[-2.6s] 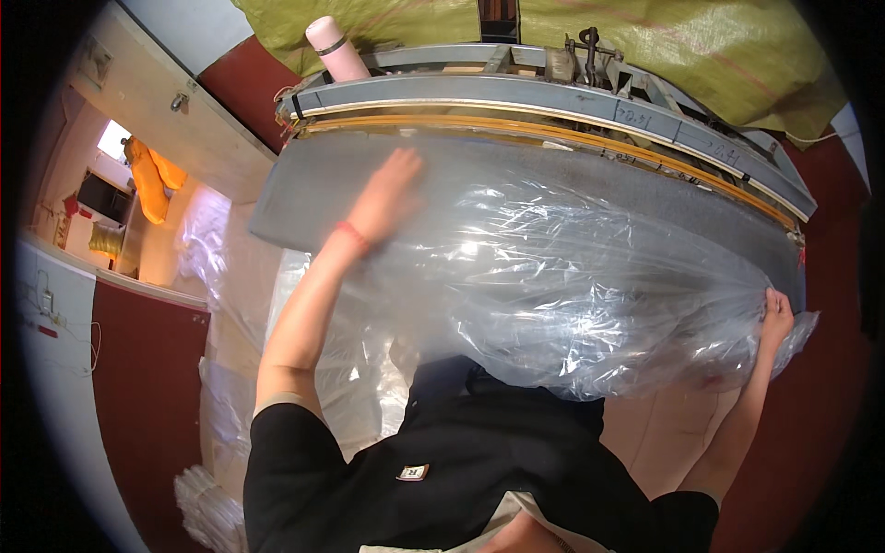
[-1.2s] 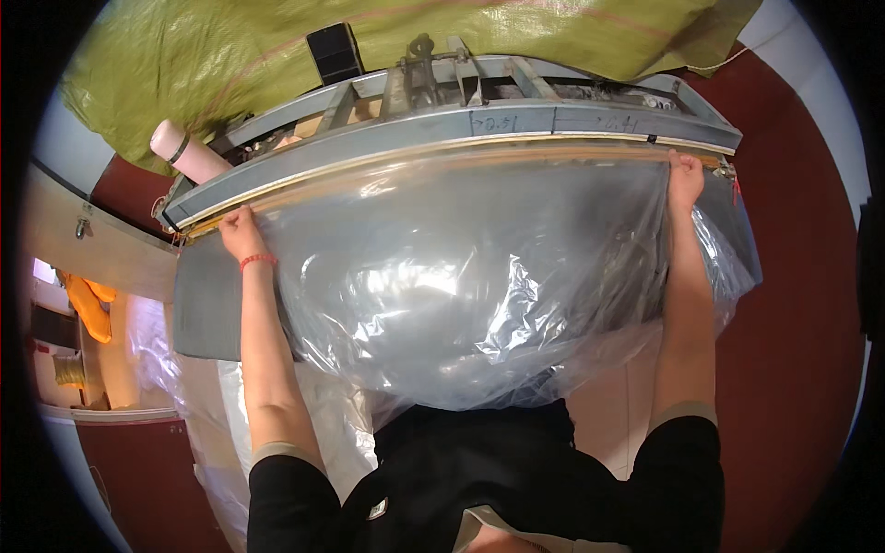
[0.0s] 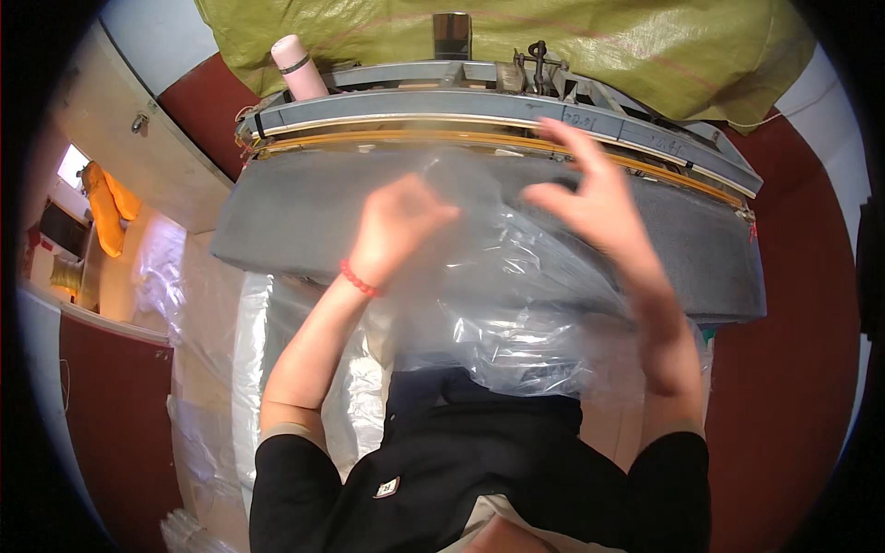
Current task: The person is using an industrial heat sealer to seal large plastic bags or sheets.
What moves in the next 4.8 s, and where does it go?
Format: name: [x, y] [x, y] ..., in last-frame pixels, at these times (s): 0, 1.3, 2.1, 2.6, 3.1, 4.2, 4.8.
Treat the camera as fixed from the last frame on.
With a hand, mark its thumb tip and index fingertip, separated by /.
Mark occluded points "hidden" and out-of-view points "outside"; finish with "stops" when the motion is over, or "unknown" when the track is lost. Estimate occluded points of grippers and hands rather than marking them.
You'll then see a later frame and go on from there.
large clear plastic bag: [498, 290] [421, 256] [374, 270] [386, 283] [235, 347] [442, 272] [568, 286]
left hand: [446, 213]/[430, 215] [243, 200]/[227, 191] [193, 241]/[193, 237] [220, 351]/[221, 353] [234, 307]/[229, 300] [297, 449]/[299, 427] [612, 211]/[612, 198]
right hand: [538, 185]/[547, 124] [749, 255]/[753, 259] [761, 226]/[769, 234] [686, 135]/[688, 124] [271, 349]/[241, 313] [613, 194]/[594, 174] [670, 274]/[664, 263]

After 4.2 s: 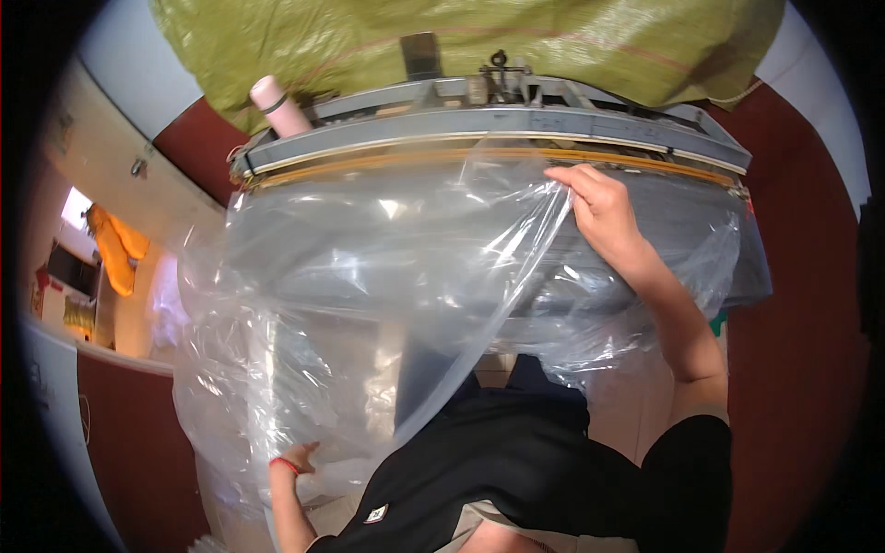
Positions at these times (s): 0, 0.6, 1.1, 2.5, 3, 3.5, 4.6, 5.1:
large clear plastic bag: [429, 290] [548, 291] [592, 282] [447, 279] [458, 285] [483, 290] [517, 250] [437, 277]
left hand: [314, 470]/[316, 449] [588, 209]/[589, 195] [611, 185]/[617, 170] [256, 213]/[246, 207] [334, 221]/[332, 206] [354, 198]/[349, 197] [296, 172]/[301, 173] [240, 211]/[235, 207]
right hand: [580, 192]/[556, 176] [654, 265]/[644, 255] [654, 204]/[634, 199] [739, 215]/[744, 220] [744, 218]/[749, 224] [788, 238]/[783, 232] [720, 179]/[723, 184] [523, 137]/[531, 125]

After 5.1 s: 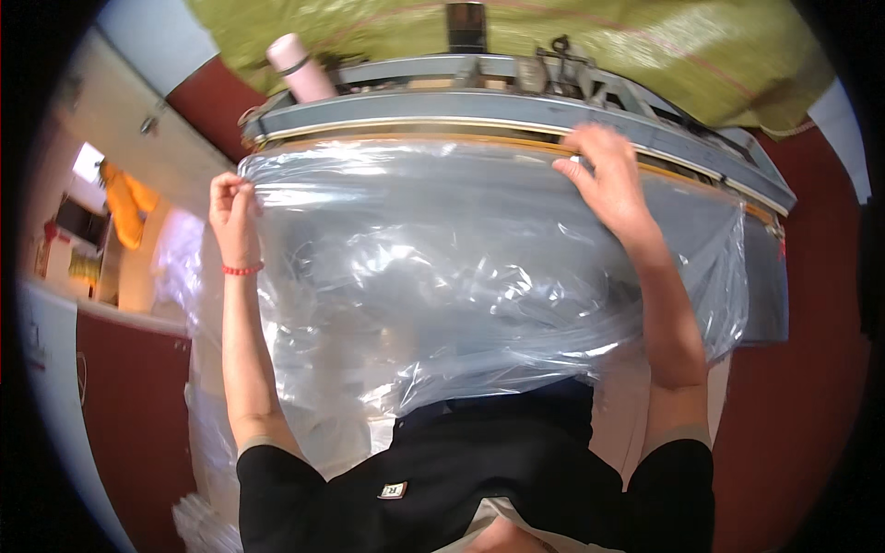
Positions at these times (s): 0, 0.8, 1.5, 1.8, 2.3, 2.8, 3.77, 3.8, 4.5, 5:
large clear plastic bag: [463, 276] [504, 292] [535, 324] [511, 329] [506, 315] [507, 316] [503, 311] [501, 311] [495, 324] [496, 325]
left hand: [248, 184]/[242, 179] [372, 306]/[362, 253] [491, 220]/[485, 217] [365, 219]/[365, 199] [414, 303]/[413, 252] [355, 216]/[350, 203] [355, 207]/[348, 177] [356, 217]/[349, 185] [378, 258]/[371, 251] [371, 211]/[365, 207]
right hand: [585, 140]/[595, 129] [746, 286]/[746, 287] [762, 300]/[762, 302] [763, 300]/[763, 301] [771, 311]/[770, 311] stops

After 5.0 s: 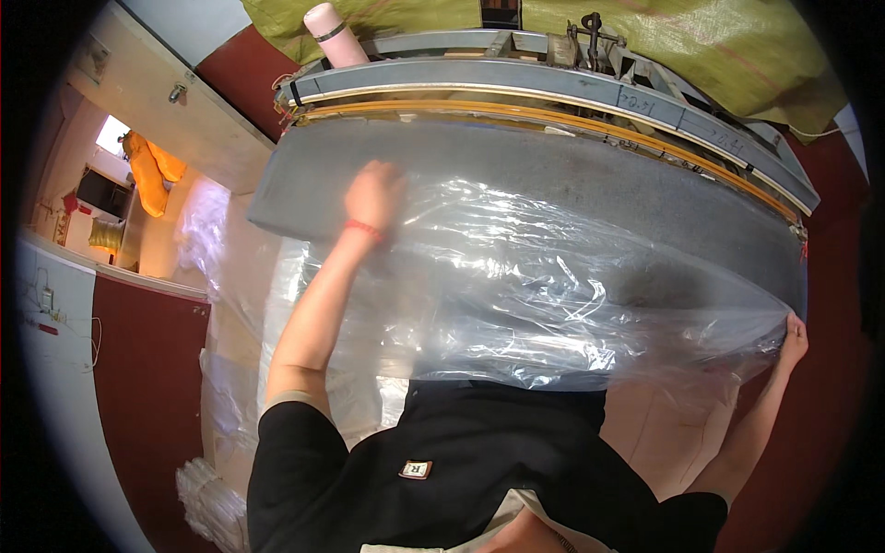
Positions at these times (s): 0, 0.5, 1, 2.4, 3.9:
large clear plastic bag: [519, 297] [535, 257] [559, 239] [511, 285] [517, 276]
left hand: [400, 176]/[394, 172] [359, 125]/[360, 130] [344, 111]/[346, 117] [268, 265]/[268, 258] [450, 288]/[458, 277]
right hand: [793, 316]/[792, 315] [794, 252]/[793, 255] [763, 198]/[766, 208] [733, 137]/[722, 123] [636, 152]/[628, 148]

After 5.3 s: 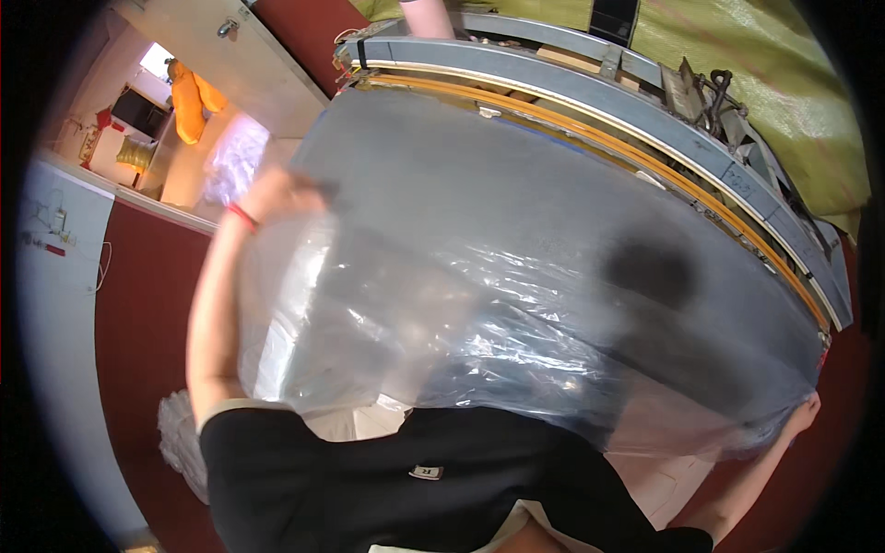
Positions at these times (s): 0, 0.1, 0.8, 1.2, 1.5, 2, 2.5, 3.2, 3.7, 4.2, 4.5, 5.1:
large clear plastic bag: [484, 332] [483, 340] [479, 350] [486, 342] [535, 283] [650, 337] [625, 342] [685, 416] [628, 369] [561, 389] [561, 370] [545, 341]
left hand: [291, 198]/[291, 180] [332, 244]/[321, 214] [346, 242]/[344, 234] [284, 219]/[287, 220] [304, 103]/[274, 91] [360, 80]/[358, 81] [692, 477]/[718, 448] outside [614, 514]/[618, 511] [582, 498]/[598, 493] [494, 341]/[503, 331] [235, 222]/[247, 208]
right hand: [814, 392]/[815, 388] [814, 393]/[814, 390] [810, 387]/[811, 385] [812, 391]/[813, 388] [809, 379]/[811, 380] [809, 366]/[808, 367] [808, 363]/[804, 365] [812, 367]/[805, 367] [813, 365]/[807, 367] [813, 363]/[813, 362] [812, 372]/[812, 370] [814, 374]/[812, 374]

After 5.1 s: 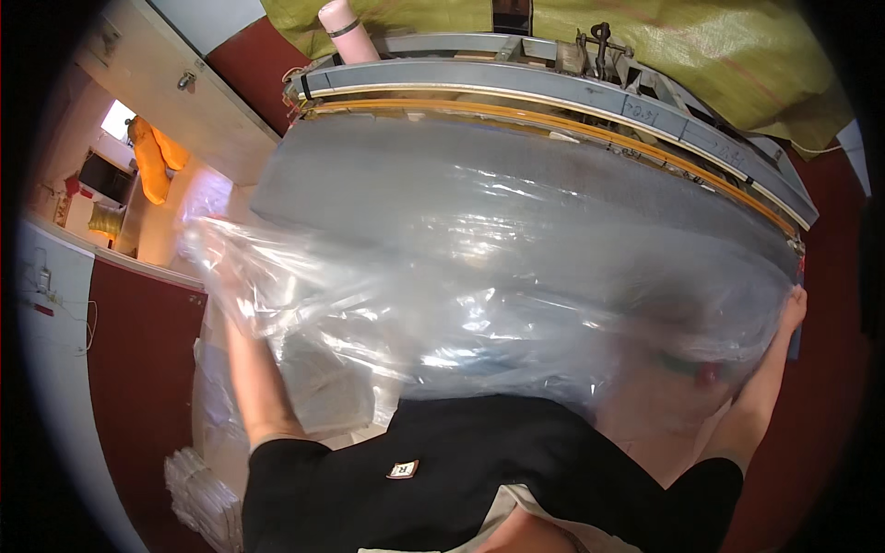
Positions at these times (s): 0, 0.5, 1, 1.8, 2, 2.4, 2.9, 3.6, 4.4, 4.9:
large clear plastic bag: [498, 297] [488, 254] [498, 286] [547, 279] [569, 245] [582, 236] [571, 239] [449, 283] [502, 326] [492, 332]
left hand: [212, 249]/[221, 237] [312, 214]/[302, 178] [364, 196]/[362, 183] [333, 138]/[329, 141] [325, 120]/[326, 125] [334, 106]/[335, 112] [322, 110]/[329, 111] [307, 200]/[306, 192] [249, 226]/[253, 223] [314, 313]/[317, 311]
right hand: [798, 285]/[797, 286] [795, 282]/[795, 282] [803, 293]/[801, 291] [822, 290]/[822, 287] [793, 237]/[791, 237] [784, 222]/[787, 228] [798, 226]/[789, 227] [515, 160]/[519, 117] [827, 341]/[825, 345] [822, 329]/[821, 337]

